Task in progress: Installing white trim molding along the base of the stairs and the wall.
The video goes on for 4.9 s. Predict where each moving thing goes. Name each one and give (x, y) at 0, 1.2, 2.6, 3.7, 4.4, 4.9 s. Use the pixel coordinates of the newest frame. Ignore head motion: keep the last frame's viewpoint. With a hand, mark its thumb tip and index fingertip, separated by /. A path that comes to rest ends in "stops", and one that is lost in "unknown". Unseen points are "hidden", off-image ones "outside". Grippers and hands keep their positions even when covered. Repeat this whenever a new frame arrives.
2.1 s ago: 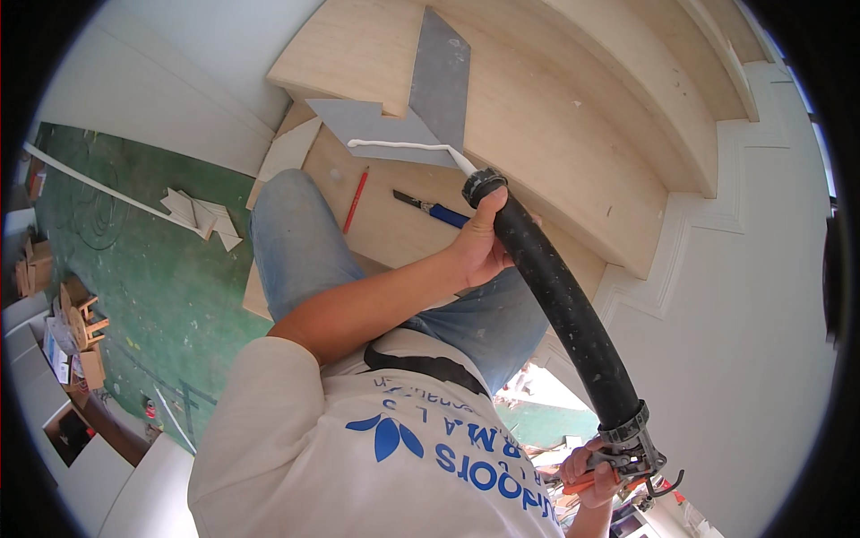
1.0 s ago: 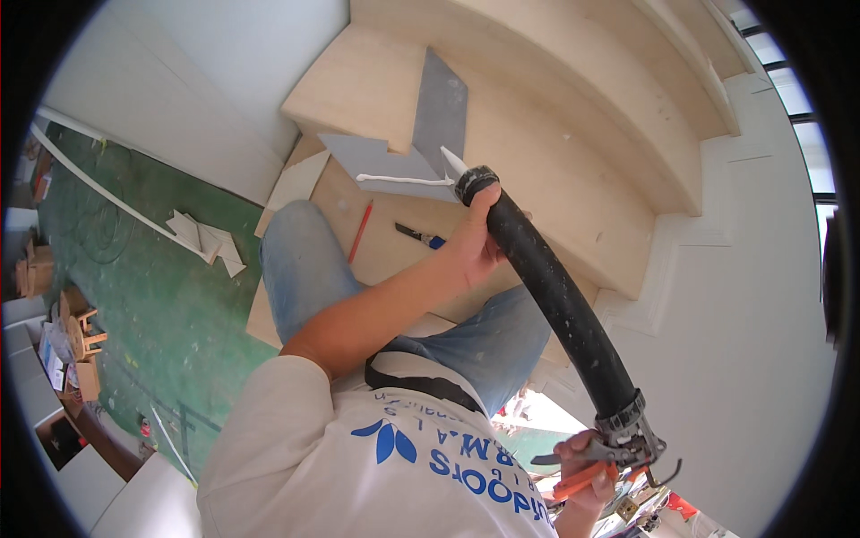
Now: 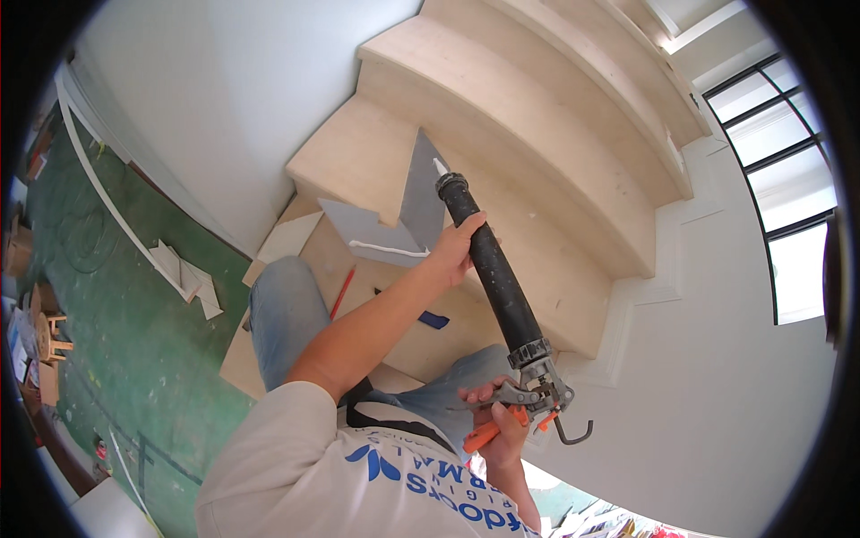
black caulking gun with orange handle: (505, 291) (506, 305) (498, 318) (496, 330) (495, 343) (495, 348)
left hand: (483, 213)/(486, 225) (483, 226)/(487, 238) (475, 251)/(477, 264) (473, 269)/(474, 281) (470, 286)/(469, 293) (472, 293)/(468, 300)
right hand: (497, 407)/(496, 383) (503, 409)/(497, 393) (508, 426)/(506, 405) (518, 438)/(513, 414) (519, 452)/(515, 433) (526, 454)/(521, 439)

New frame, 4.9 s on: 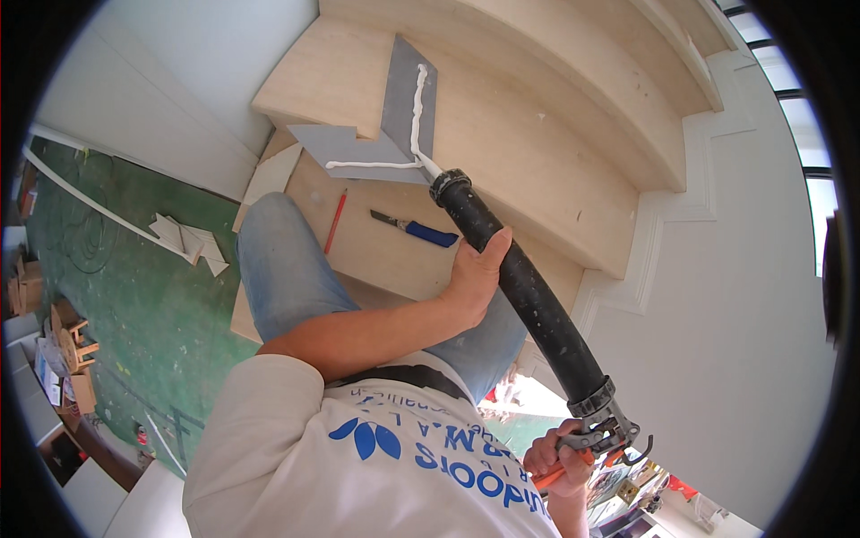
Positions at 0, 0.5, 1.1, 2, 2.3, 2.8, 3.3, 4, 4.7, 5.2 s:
black caulking gun with orange handle: (537, 309) (543, 303) (547, 220) (550, 217) (551, 219) (545, 223) (548, 286) (544, 298) (567, 288) (571, 287)
left hand: (506, 230)/(501, 236) (511, 223)/(508, 227) (505, 126)/(505, 144) (504, 123)/(508, 138) (505, 125)/(508, 140) (503, 130)/(503, 147) (511, 201)/(514, 220) (504, 212)/(510, 227) (495, 191)/(516, 210) (483, 185)/(513, 200)
right hand: (565, 451)/(561, 429) (568, 455)/(570, 412) (571, 371)/(567, 324) (560, 373)/(563, 333) (560, 374)/(563, 334) (558, 379)/(567, 326) (569, 451)/(577, 408) (561, 457)/(565, 422) (628, 485)/(609, 418) (683, 489)/(655, 417)

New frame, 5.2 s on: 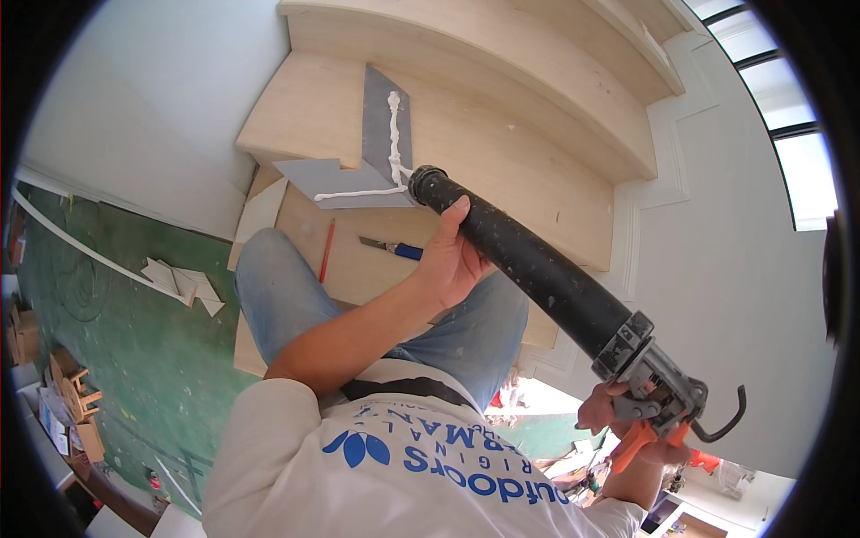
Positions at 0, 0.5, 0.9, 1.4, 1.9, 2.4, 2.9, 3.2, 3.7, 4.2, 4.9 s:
black caulking gun with orange handle: (548, 276) (557, 275) (547, 282) (537, 281) (529, 284) (533, 270) (552, 240) (551, 215) (574, 213) (578, 218) (569, 232)
left hand: (460, 198)/(488, 208) (480, 205)/(507, 208) (480, 227)/(508, 225) (464, 213)/(488, 216) (451, 203)/(481, 214) (443, 190)/(474, 202) (448, 179)/(485, 194) (440, 160)/(476, 176) (457, 166)/(496, 187) (458, 173)/(500, 191) (445, 183)/(487, 187)
right hand: (689, 440)/(647, 380) (670, 465)/(637, 385) (698, 445)/(637, 379) (701, 421)/(651, 356) (684, 445)/(646, 376) (657, 433)/(624, 355) (691, 395)/(651, 334) (707, 352)/(656, 301) (738, 342)/(687, 292) (752, 360)/(692, 297) (783, 382)/(723, 304)

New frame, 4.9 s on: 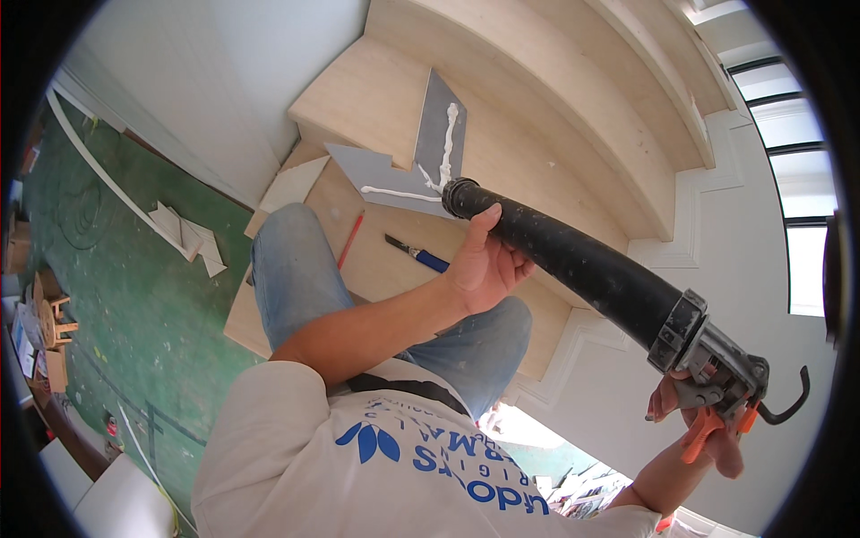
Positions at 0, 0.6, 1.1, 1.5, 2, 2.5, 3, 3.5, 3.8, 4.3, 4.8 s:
black caulking gun with orange handle: (598, 270) (586, 298) (526, 258) (563, 274) (562, 262) (634, 157) (619, 77) (608, 75) (613, 90) stops
L-shaped white trim piece with gray back: (422, 176) (422, 176) (422, 176) (422, 176) (422, 176) (422, 176) (422, 176) (422, 176) (422, 176) (415, 176) (380, 176)
left hand: (495, 203)/(530, 215) (575, 274)/(597, 257) (600, 344)/(615, 308) (613, 326)/(612, 294) (561, 343)/(569, 312) (314, 276)/(314, 256) (287, 334)/(284, 331) (367, 271)/(368, 266) (394, 219)/(395, 206) (396, 205)/(399, 193) (358, 205)/(365, 191)
right hand: (757, 427)/(713, 356) (661, 470)/(636, 422) (562, 397)/(545, 379) (554, 395)/(585, 392) (557, 351)/(589, 339) (633, 248)/(655, 231) (640, 126)/(645, 105) (625, 113)/(631, 99) (496, 158)/(486, 149) (464, 148)/(452, 147) (426, 145)/(414, 155)

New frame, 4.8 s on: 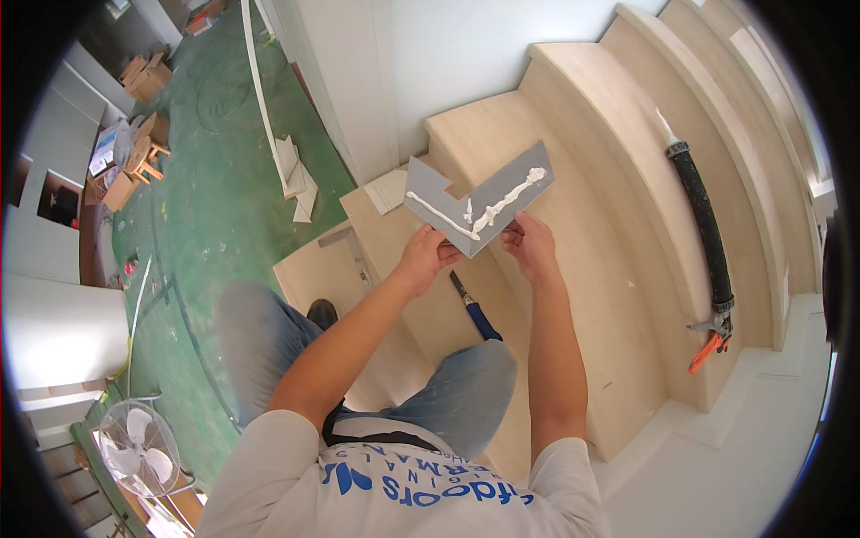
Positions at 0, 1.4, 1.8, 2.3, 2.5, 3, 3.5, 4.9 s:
L-shaped white trim piece with gray back: (469, 211) (425, 149) (423, 147) (420, 145) (419, 147) (418, 145) (419, 146) (431, 119)
left hand: (442, 230)/(454, 224) (424, 183)/(436, 179) (421, 180)/(433, 176) (419, 181)/(427, 182) (417, 182)/(424, 185) (415, 182)/(422, 183) (417, 180)/(424, 183) (396, 143)/(395, 141)
right hand: (520, 212)/(507, 216) (482, 144)/(478, 151) (478, 138)/(475, 145) (474, 134)/(471, 142) (473, 133)/(471, 142) (472, 132)/(471, 142) (472, 133)/(474, 143) (450, 113)/(443, 130)

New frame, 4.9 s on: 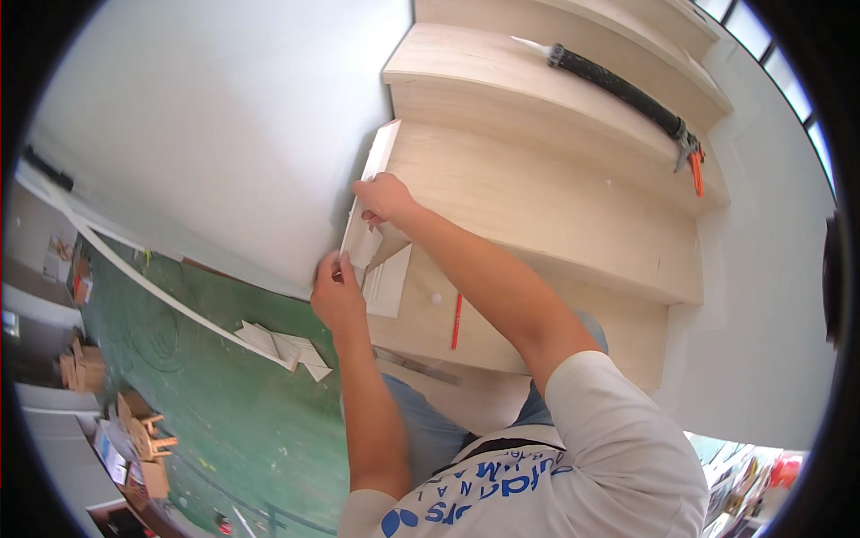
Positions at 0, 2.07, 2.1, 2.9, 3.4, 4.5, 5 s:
left hand: (345, 256)/(340, 254) (330, 240)/(322, 241) (330, 242)/(323, 243) (330, 255)/(324, 252) (335, 250)/(321, 248) (354, 264)/(344, 274) (353, 257)/(345, 269)
right hand: (358, 185)/(365, 204) (386, 164)/(390, 165) (386, 164)/(390, 166) (389, 160)/(389, 162) (393, 115)/(388, 108) (387, 132)/(383, 126) (388, 134)/(383, 124)

